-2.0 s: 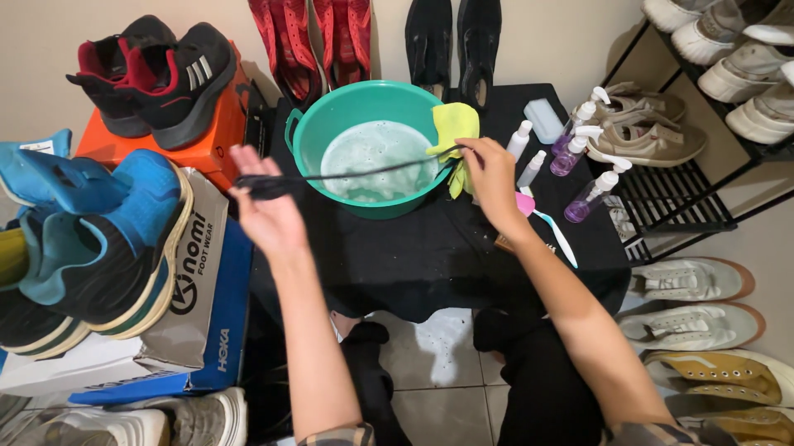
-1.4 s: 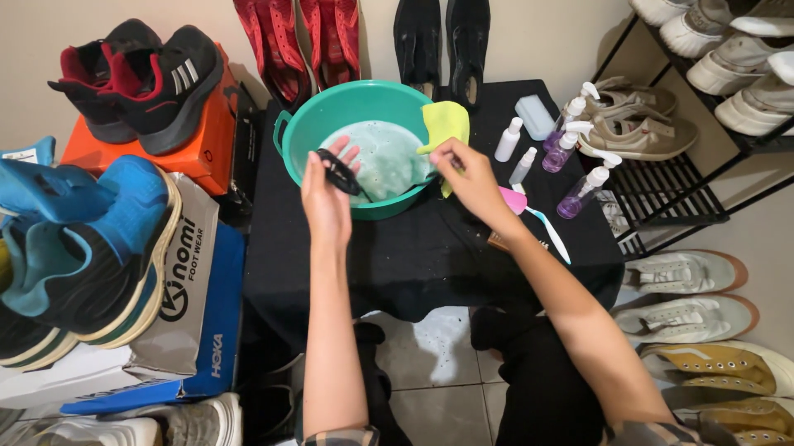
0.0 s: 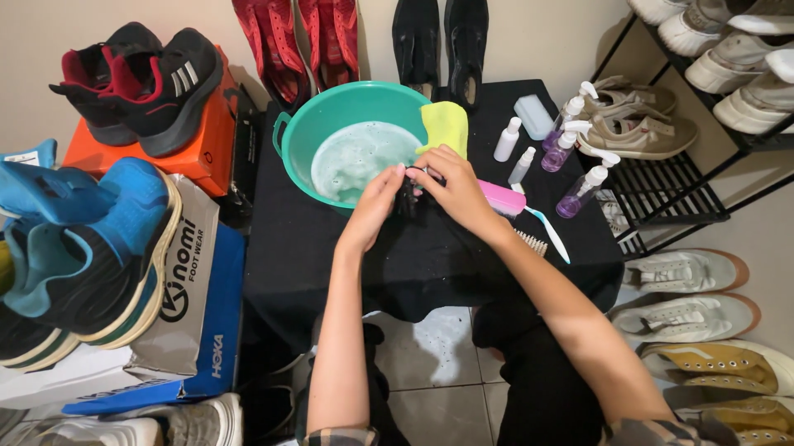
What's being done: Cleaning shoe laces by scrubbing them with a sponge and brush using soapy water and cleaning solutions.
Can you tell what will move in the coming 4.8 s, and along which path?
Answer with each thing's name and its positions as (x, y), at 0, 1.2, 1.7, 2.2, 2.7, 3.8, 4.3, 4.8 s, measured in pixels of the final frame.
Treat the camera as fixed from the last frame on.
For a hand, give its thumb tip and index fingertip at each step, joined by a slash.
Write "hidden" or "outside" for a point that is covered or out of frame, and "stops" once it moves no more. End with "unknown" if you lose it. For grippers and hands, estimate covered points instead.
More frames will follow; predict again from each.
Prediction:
black shoelaces: (408, 195) (310, 170) (307, 172) (422, 193) (405, 189) hidden (438, 171) (418, 185)
yellow cloth: (444, 129) (444, 129) (444, 129) (444, 129) (443, 133) (415, 155) (444, 161) (436, 172)
left hand: (402, 169)/(415, 172) (276, 162)/(281, 173) (273, 163)/(279, 170) (420, 174)/(428, 173) (397, 168)/(404, 174) (393, 174)/(414, 161) (444, 193)/(443, 169) (451, 208)/(448, 193)
right hand: (407, 171)/(415, 176) (466, 167)/(467, 169) (485, 156)/(482, 163) (455, 167)/(442, 168) (458, 153)/(460, 126) (411, 190)/(421, 145) (458, 157)/(447, 153) (432, 176)/(435, 165)

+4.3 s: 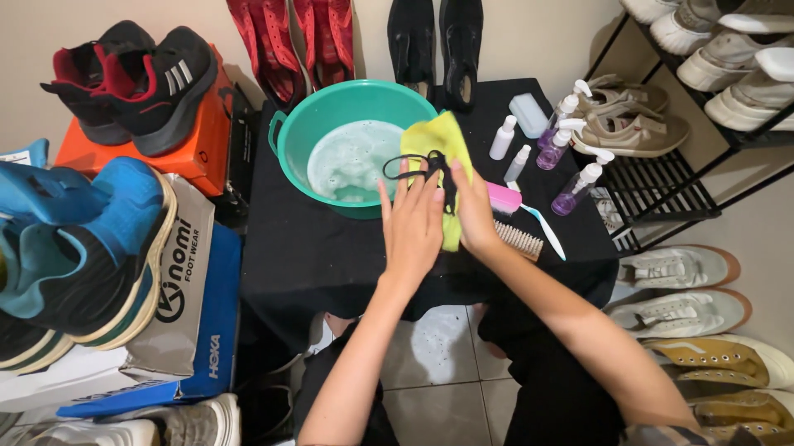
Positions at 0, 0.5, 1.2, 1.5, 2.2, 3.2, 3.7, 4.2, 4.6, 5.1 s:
black shoelaces: (434, 171) (414, 186) (416, 176) (419, 178) (443, 175) (442, 186) (431, 208) (453, 196) (434, 217) (472, 206)
yellow cloth: (440, 161) (433, 172) (430, 190) (431, 190) (446, 192) (442, 189) (441, 184) (447, 180) (439, 182) (459, 205)
left hand: (440, 193)/(440, 169) (447, 208)/(444, 193) (392, 187)/(417, 168) (400, 186)/(417, 168) (419, 177)/(434, 167) (445, 192)/(427, 172) (421, 192)/(421, 174) (445, 189)/(446, 175) (412, 186)/(418, 174) (460, 205)/(456, 194)
right hand: (455, 157)/(443, 152) (428, 175)/(431, 165) (424, 179)/(426, 180) (425, 180)/(430, 158) (455, 168)/(442, 165) (450, 182)/(456, 147) (455, 193)/(452, 150) (465, 185)/(439, 151) (473, 191)/(458, 145) (468, 195)/(459, 192)

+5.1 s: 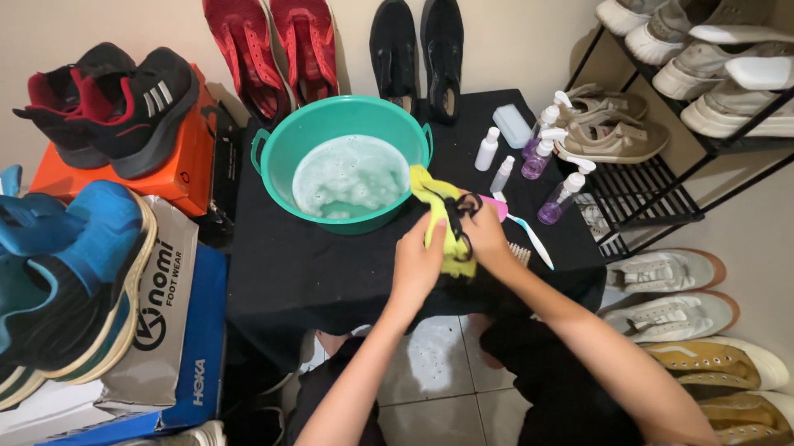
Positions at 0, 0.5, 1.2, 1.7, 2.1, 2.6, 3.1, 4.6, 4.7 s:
black shoelaces: (458, 218) (432, 206) (430, 206) (428, 207) (420, 224) (415, 217) (410, 210) (432, 245) (423, 230)
yellow cloth: (444, 218) (429, 214) (408, 225) (434, 206) (422, 203) (408, 213) (432, 203) (416, 205) (427, 205)
left hand: (444, 218)/(441, 207) (428, 207)/(408, 195) (405, 204)/(401, 187) (425, 208)/(421, 191) (414, 199)/(409, 182) (409, 203)/(404, 188) (412, 200)/(411, 188) (408, 200)/(413, 184) (414, 199)/(417, 182)
right hand: (453, 207)/(445, 205) (443, 217)/(435, 178) (429, 237)/(400, 239) (456, 194)/(432, 176) (447, 206)/(420, 185) (434, 223)/(404, 214) (456, 214)/(442, 195) (449, 206)/(417, 193) (452, 199)/(430, 178)

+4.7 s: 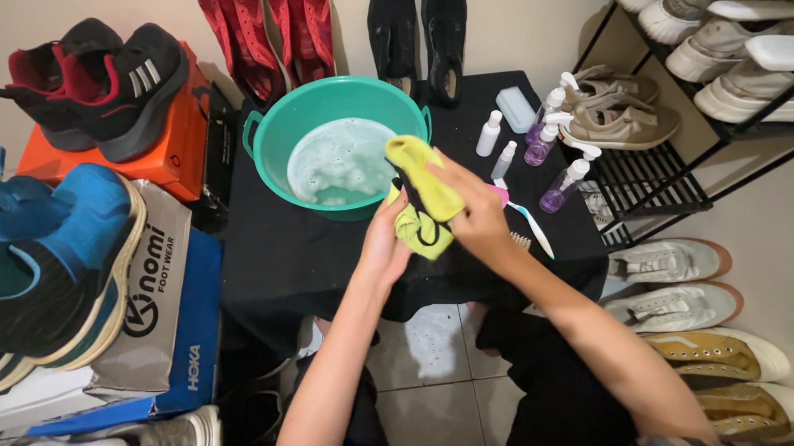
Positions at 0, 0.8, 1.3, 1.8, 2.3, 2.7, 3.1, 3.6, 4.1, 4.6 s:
black shoelaces: (419, 218) (418, 206) (433, 190) (387, 182) (378, 184) (371, 195) (375, 197) (393, 195) (379, 185) (395, 194)
yellow cloth: (423, 193) (439, 199) (462, 183) (448, 175) (505, 118) (414, 139) (423, 142) stops
small clear spray bottle: (504, 160) (504, 160) (504, 160) (504, 160) (504, 160) (504, 160) (503, 160) (502, 161) (445, 192) (451, 190)
left hand: (411, 186)/(415, 169) (406, 188)/(404, 168) (428, 191)/(413, 177) (400, 172)/(399, 159) (372, 166)/(381, 167) (377, 173)/(382, 172) (385, 181)/(386, 172) (357, 172)/(390, 155) (344, 161)/(374, 144) (363, 163)/(395, 152)
right hand: (450, 187)/(427, 164) (422, 204)/(436, 170) (443, 189)/(464, 159) (459, 175)/(463, 163) (545, 115)/(538, 105) (407, 158)/(404, 134) (477, 133)/(492, 106) (494, 160)/(502, 153) (426, 201)/(436, 162) (438, 188)/(429, 162)

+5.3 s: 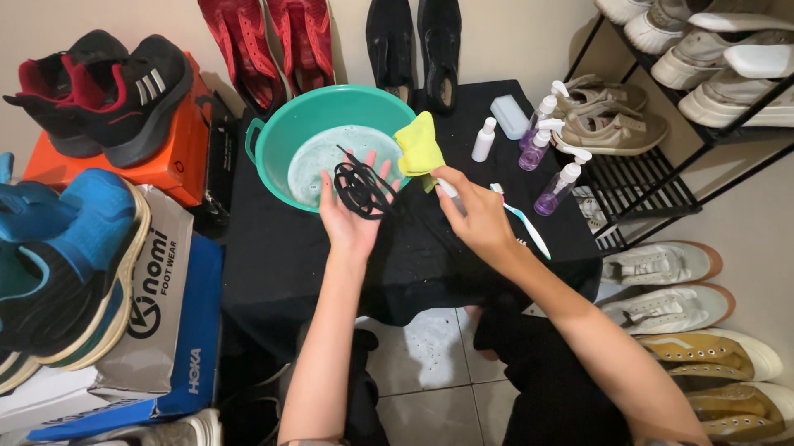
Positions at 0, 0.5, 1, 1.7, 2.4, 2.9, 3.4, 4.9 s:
black shoelaces: (361, 187) (389, 197) (404, 201) (400, 203) (418, 196) (432, 186) (449, 199) (429, 207)
small clear spray bottle: (452, 196) (500, 162) (512, 170) stops
left hand: (323, 167)/(351, 149) (365, 169)/(391, 158) (378, 168)/(408, 161) (392, 177)/(393, 168) (411, 178)/(413, 174) (408, 174)/(408, 171) (427, 197)/(410, 207) (345, 168)/(354, 168)
right hand: (442, 193)/(434, 173) (489, 162)/(494, 152) (515, 166)/(526, 142) (422, 183)/(408, 187) (409, 208)/(419, 176) (458, 176)/(442, 167) (440, 173)/(445, 170) (426, 205)/(424, 215)

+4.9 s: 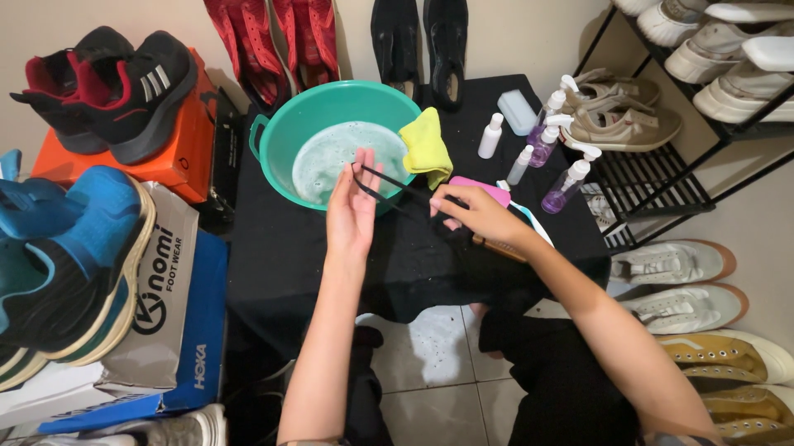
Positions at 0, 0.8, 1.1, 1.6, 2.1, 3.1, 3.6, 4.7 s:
black shoelaces: (434, 204) (483, 223) (475, 223) (472, 217) (474, 215) (464, 215) (426, 201) (388, 192)
left hand: (349, 165)/(359, 164) (312, 168)/(320, 166) (395, 176)/(403, 175) (442, 202)/(449, 207) (444, 198)/(451, 208) (427, 185)/(444, 181) (347, 168)/(357, 184) (362, 170)/(370, 189)
right hand: (431, 203)/(429, 212) (461, 201)/(468, 221) (442, 218)/(453, 240) (452, 187)/(449, 208) (457, 176)/(458, 202) (452, 192)/(449, 210) (456, 201)/(455, 221) (450, 190)/(444, 172)

